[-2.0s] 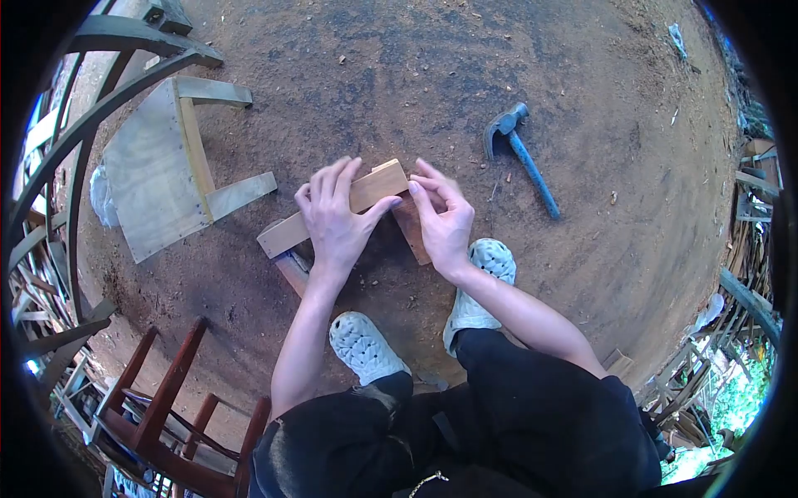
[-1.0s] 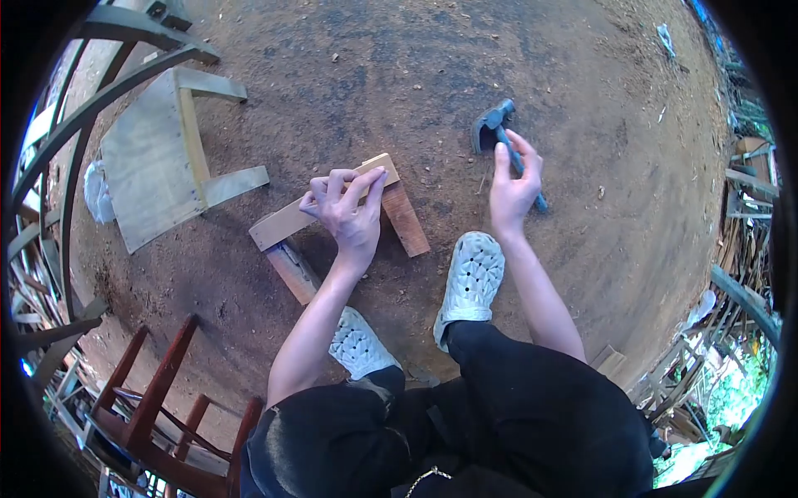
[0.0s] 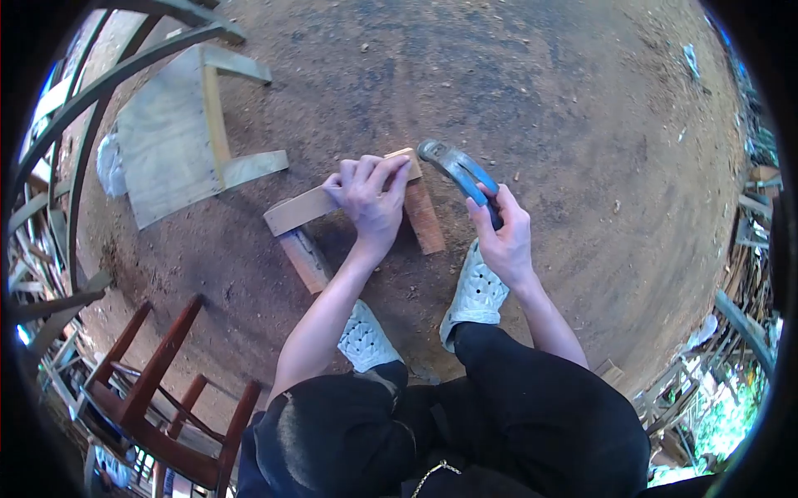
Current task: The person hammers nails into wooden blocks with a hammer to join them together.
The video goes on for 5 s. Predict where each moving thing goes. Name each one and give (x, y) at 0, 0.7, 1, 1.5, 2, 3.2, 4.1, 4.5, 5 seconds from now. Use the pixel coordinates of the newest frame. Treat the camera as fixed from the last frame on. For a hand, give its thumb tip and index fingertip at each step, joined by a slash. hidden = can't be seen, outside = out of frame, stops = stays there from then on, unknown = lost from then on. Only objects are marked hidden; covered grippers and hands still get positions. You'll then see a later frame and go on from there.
claw hammer with blue handle: (469, 182) (462, 188) (448, 188) (470, 174) (474, 173) (504, 166) (533, 208) (491, 188) (455, 188)
left hand: (405, 164)/(403, 159) (405, 164)/(402, 162) (407, 165)/(398, 160) (407, 171)/(396, 152) (400, 164)/(395, 151) (410, 142)/(402, 139) (397, 137)/(395, 131) (398, 157)/(396, 150) (401, 158)/(398, 150)
right hand: (471, 199)/(475, 193) (461, 206)/(467, 196) (451, 201)/(460, 191) (468, 194)/(473, 189) (472, 193)/(476, 187) (501, 180)/(492, 181) (532, 225)/(522, 220) (488, 206)/(483, 200) (454, 203)/(457, 191)

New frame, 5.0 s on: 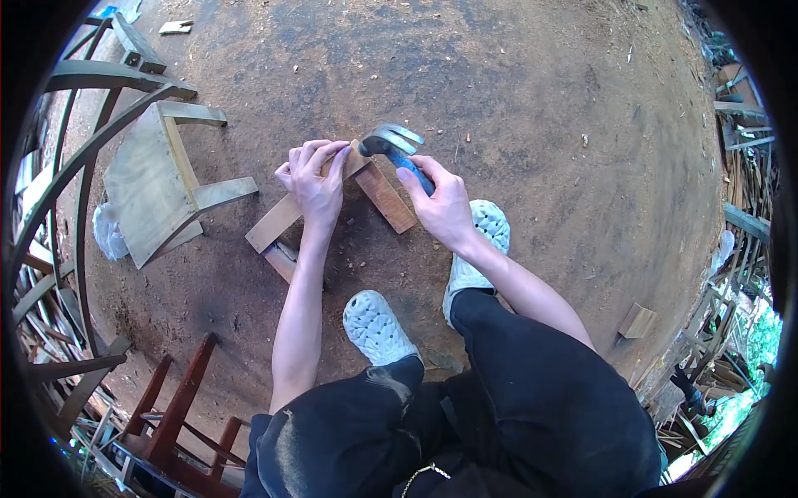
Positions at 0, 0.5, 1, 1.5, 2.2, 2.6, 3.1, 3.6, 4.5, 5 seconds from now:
claw hammer with blue handle: (403, 161) (400, 163) (387, 156) (405, 148) (390, 142) (385, 146) (385, 143) (394, 156) (407, 185) (402, 132)
right hand: (401, 171)/(405, 162) (404, 176)/(408, 158) (393, 174)/(398, 157) (404, 166)/(410, 153) (366, 160)/(368, 154) (365, 160)/(368, 155) (365, 159)/(371, 157) (402, 172)/(396, 145) (404, 190)/(395, 160) (404, 150)/(403, 140)

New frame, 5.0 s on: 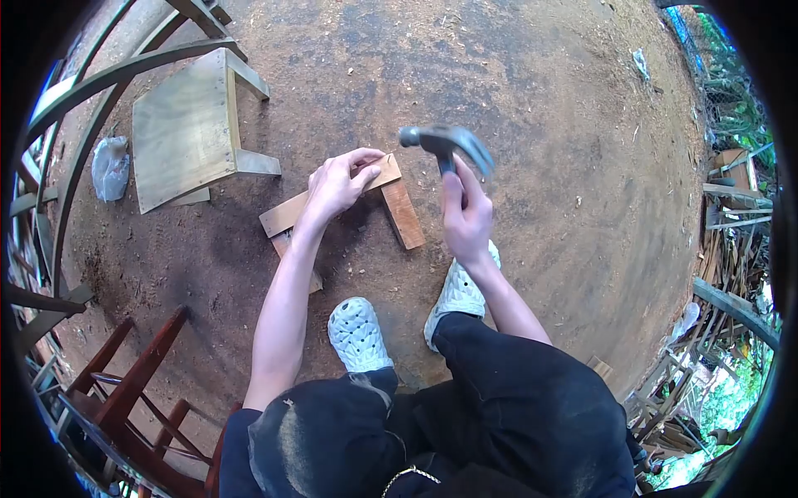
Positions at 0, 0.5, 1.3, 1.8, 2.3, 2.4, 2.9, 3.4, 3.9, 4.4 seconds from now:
claw hammer with blue handle: (446, 159) (440, 159) (429, 190) (445, 181) (400, 149) (399, 152) (397, 150) (429, 178) (447, 166) (429, 164)
right hand: (446, 176)/(443, 167) (442, 173)/(443, 156) (427, 203)/(430, 175) (438, 193)/(443, 178) (391, 164)/(397, 153) (392, 166)/(397, 155) (391, 162)/(394, 147) (434, 198)/(432, 168) (436, 188)/(443, 166) (403, 167)/(404, 166)

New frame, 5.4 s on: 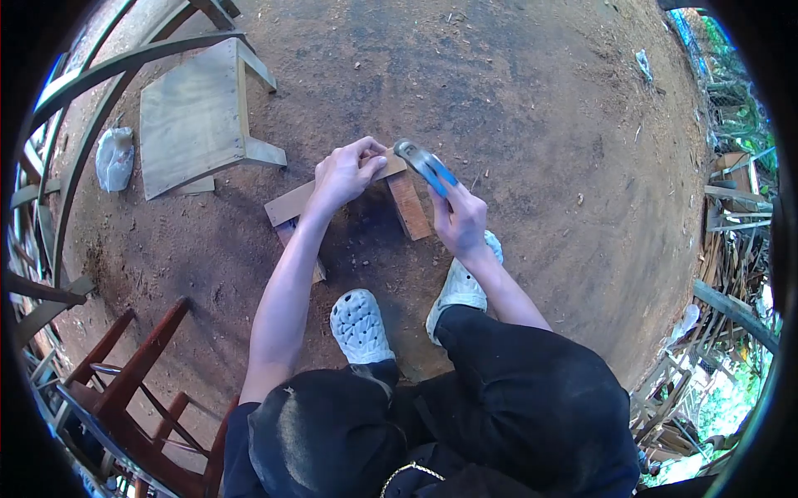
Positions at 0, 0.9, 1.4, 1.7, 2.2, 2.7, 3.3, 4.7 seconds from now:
claw hammer with blue handle: (430, 171) (434, 148) (442, 158) (451, 155) (456, 169) (425, 160) stops
right hand: (430, 189)/(433, 156) (439, 168)/(441, 144) (436, 177)/(438, 150) (440, 176)/(444, 144) (441, 184)/(453, 152) (400, 168)/(401, 164) (404, 169)/(400, 173) (424, 179)/(425, 160)

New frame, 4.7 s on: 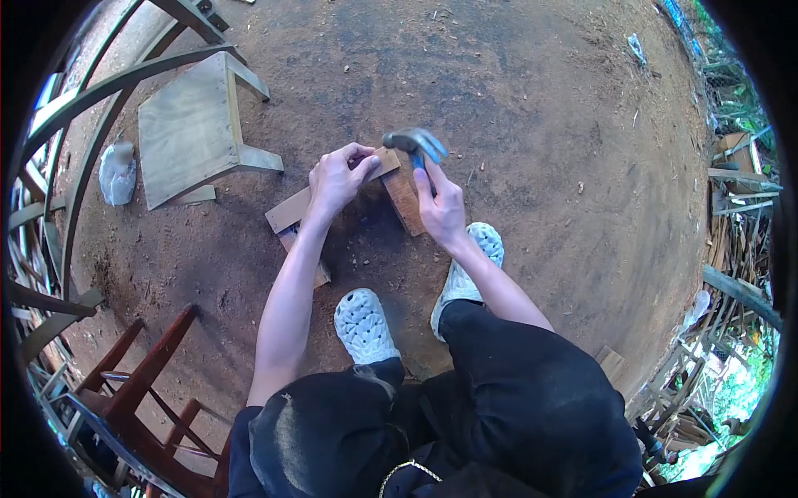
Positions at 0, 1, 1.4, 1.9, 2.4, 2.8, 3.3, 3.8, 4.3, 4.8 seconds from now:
claw hammer with blue handle: (418, 154) (412, 157) (408, 161) (420, 145) (440, 163) (429, 156) (406, 158) (413, 140) (419, 156) (420, 161)
left hand: (375, 158)/(369, 151) (376, 157)/(371, 151) (376, 158)/(371, 151) (375, 159)/(371, 153) (374, 158)/(371, 150) (374, 158)/(371, 149) (375, 157)/(372, 149) (375, 159)/(371, 150) (374, 158)/(369, 151) (381, 182)/(370, 149)
right hand: (416, 175)/(417, 156) (420, 179)/(418, 158) (413, 182)/(412, 160) (417, 175)/(418, 140) (428, 176)/(429, 156) (425, 177)/(425, 153) (418, 180)/(413, 149) (420, 165)/(420, 135) (419, 178)/(422, 150) (396, 171)/(398, 164)

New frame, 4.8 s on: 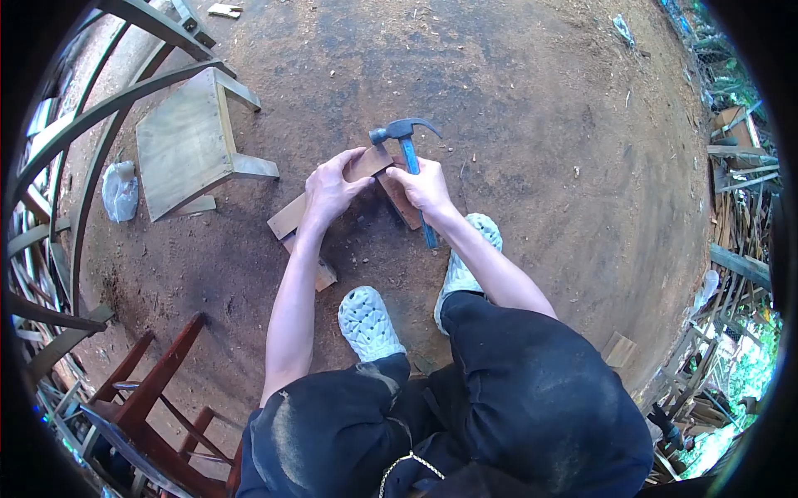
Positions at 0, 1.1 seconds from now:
claw hammer with blue handle: (410, 157) (459, 140)
long light wooden plank: (329, 193) (326, 209)
reddish-brown wooden block: (399, 198) (404, 216)
left hand: (373, 180)/(360, 149) (360, 218)/(344, 179)
right hand: (387, 168)/(389, 161) (446, 136)/(463, 128)

